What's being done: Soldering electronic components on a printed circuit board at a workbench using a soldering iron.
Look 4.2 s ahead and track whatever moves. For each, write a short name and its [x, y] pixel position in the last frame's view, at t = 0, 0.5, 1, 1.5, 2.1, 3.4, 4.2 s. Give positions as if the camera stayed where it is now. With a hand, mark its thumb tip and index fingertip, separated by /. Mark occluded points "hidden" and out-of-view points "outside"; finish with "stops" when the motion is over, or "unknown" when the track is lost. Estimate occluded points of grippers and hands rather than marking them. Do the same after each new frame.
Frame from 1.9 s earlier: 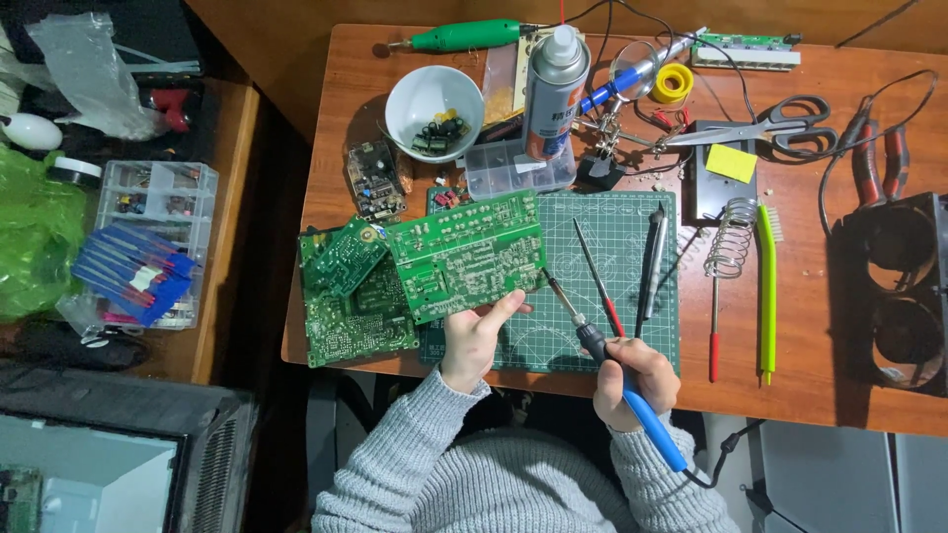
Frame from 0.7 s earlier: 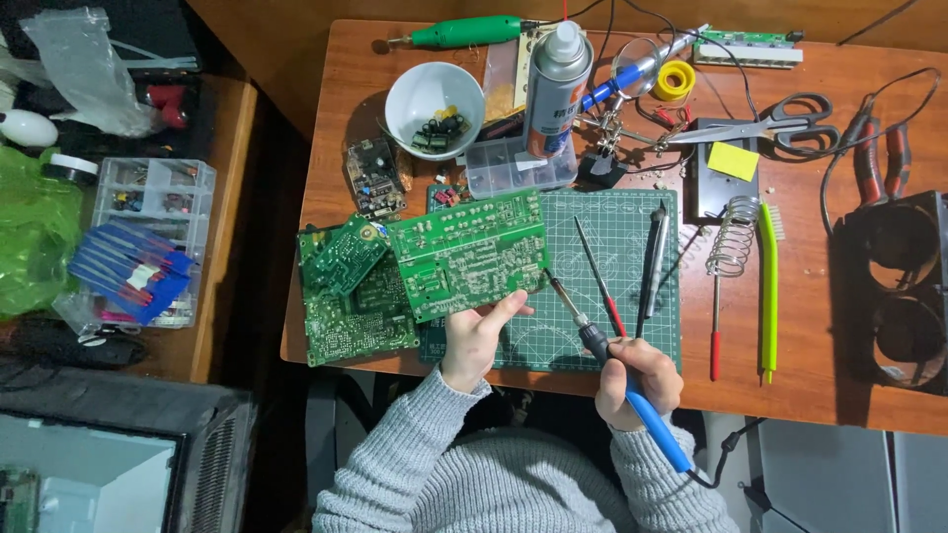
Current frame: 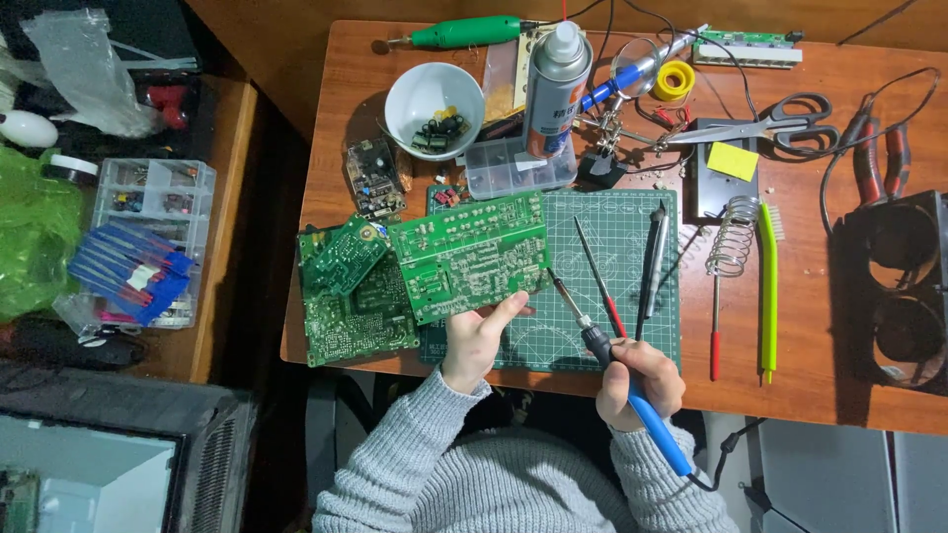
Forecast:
left hand: [512, 316]/[504, 305] [510, 317]/[506, 312] [510, 318]/[504, 308] [509, 317]/[505, 311] [515, 317]/[508, 306] [516, 320]/[505, 308] [530, 311]/[525, 311]

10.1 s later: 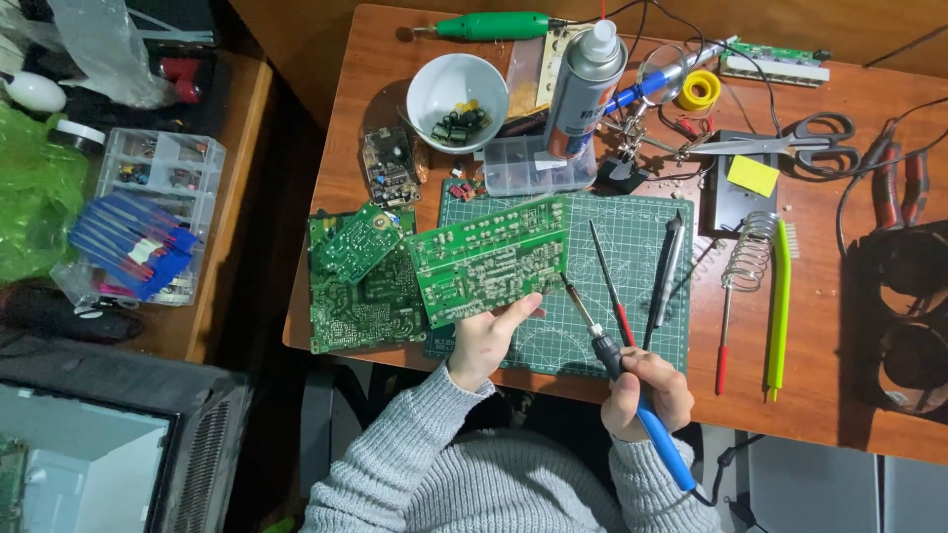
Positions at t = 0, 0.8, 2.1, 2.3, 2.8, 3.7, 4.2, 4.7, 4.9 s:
left hand: [533, 306]/[529, 334] [533, 312]/[530, 316] [527, 303]/[528, 309] [527, 309]/[522, 306] [534, 297]/[509, 343] [526, 307]/[516, 288] [534, 297]/[494, 343] [533, 297]/[507, 341] [532, 297]/[511, 342]

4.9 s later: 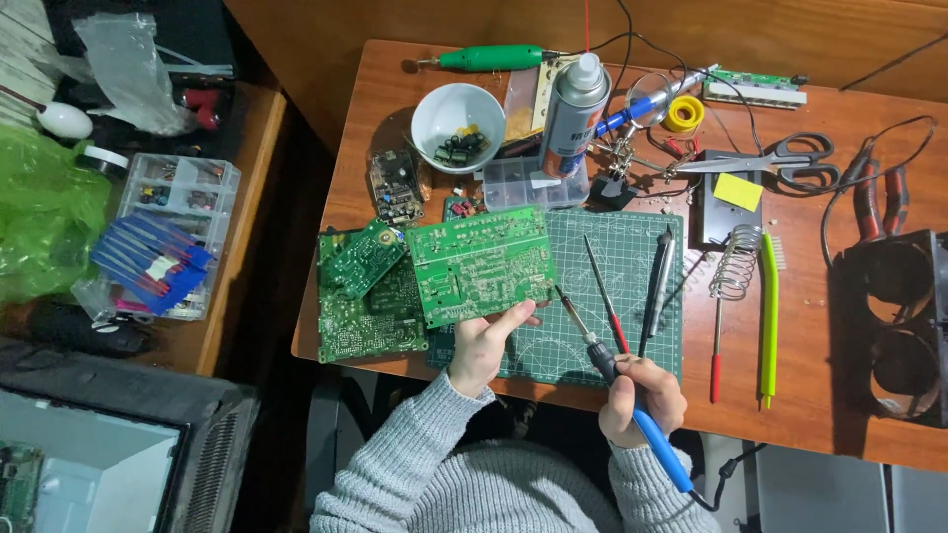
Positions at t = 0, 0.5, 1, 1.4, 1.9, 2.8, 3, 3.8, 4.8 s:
left hand: [530, 306]/[511, 350] [529, 308]/[522, 343] [530, 307]/[519, 342] [533, 309]/[495, 349] [534, 312]/[495, 350] [533, 309]/[496, 351] [528, 316]/[510, 316] [522, 326]/[511, 313] [519, 328]/[511, 314]

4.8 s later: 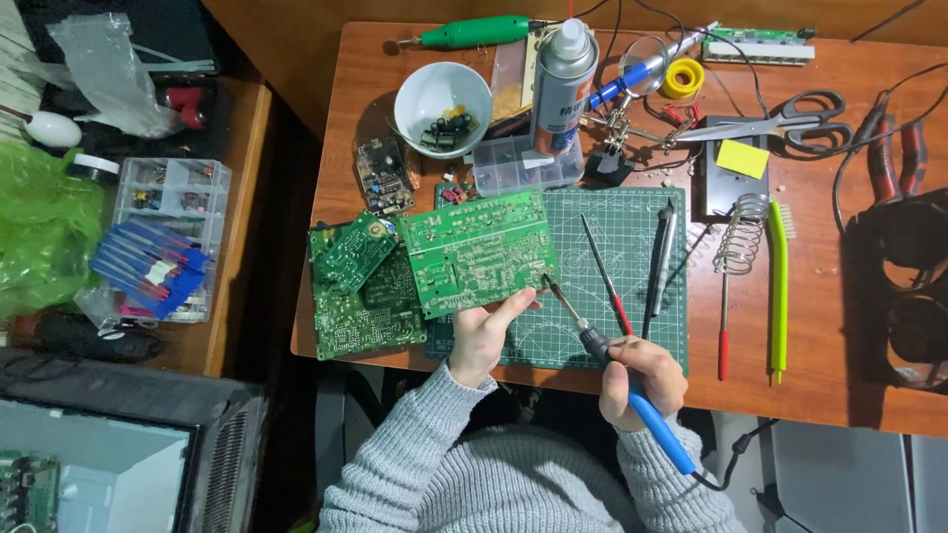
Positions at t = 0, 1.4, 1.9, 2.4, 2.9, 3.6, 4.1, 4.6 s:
blue-handled soldering iron: [619, 375] [622, 361] [622, 337] [684, 397] [717, 358] [745, 304] [757, 280] [744, 248]
left hand: [520, 313]/[512, 300] [529, 299]/[531, 310] [530, 300]/[519, 334] [530, 296]/[524, 319] [525, 306]/[524, 307] [529, 306]/[531, 317] [525, 304]/[528, 310] [518, 308]/[512, 286]
right hand: [615, 358]/[612, 354] [614, 349]/[617, 340] [605, 331]/[619, 317] [667, 374]/[679, 368] [693, 336]/[708, 330] [726, 289]/[739, 282] [734, 276]/[779, 266] [730, 240]/[759, 236]

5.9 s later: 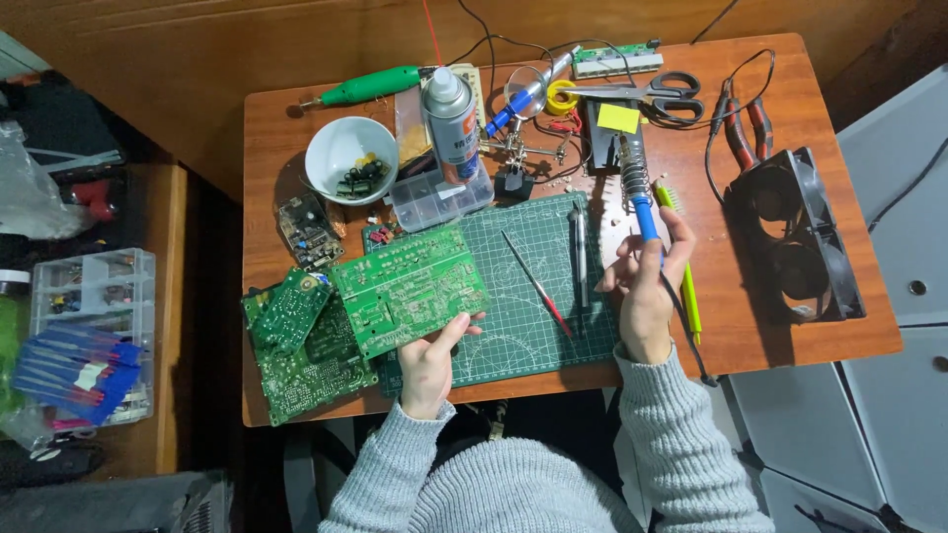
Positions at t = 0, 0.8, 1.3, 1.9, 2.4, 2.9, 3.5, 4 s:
large light-green circuit board: [409, 292] [410, 290] [415, 291] [428, 287] [438, 269] [432, 263] stops
blue-handled soldering iron: [643, 210] [654, 194] [647, 201] stops
left hand: [467, 328]/[465, 320] [466, 327]/[464, 318] [470, 330]/[464, 317] [479, 328]/[480, 336] [477, 325]/[462, 301] [466, 318]/[448, 293] [466, 316]/[448, 306] [467, 316]/[445, 288]
right hand: [650, 237]/[666, 209] [645, 219]/[675, 195] [636, 265]/[591, 330] [655, 296]/[607, 315] [551, 335]/[564, 321] [535, 284]/[544, 278] [533, 284]/[542, 287] [529, 278]/[546, 272]

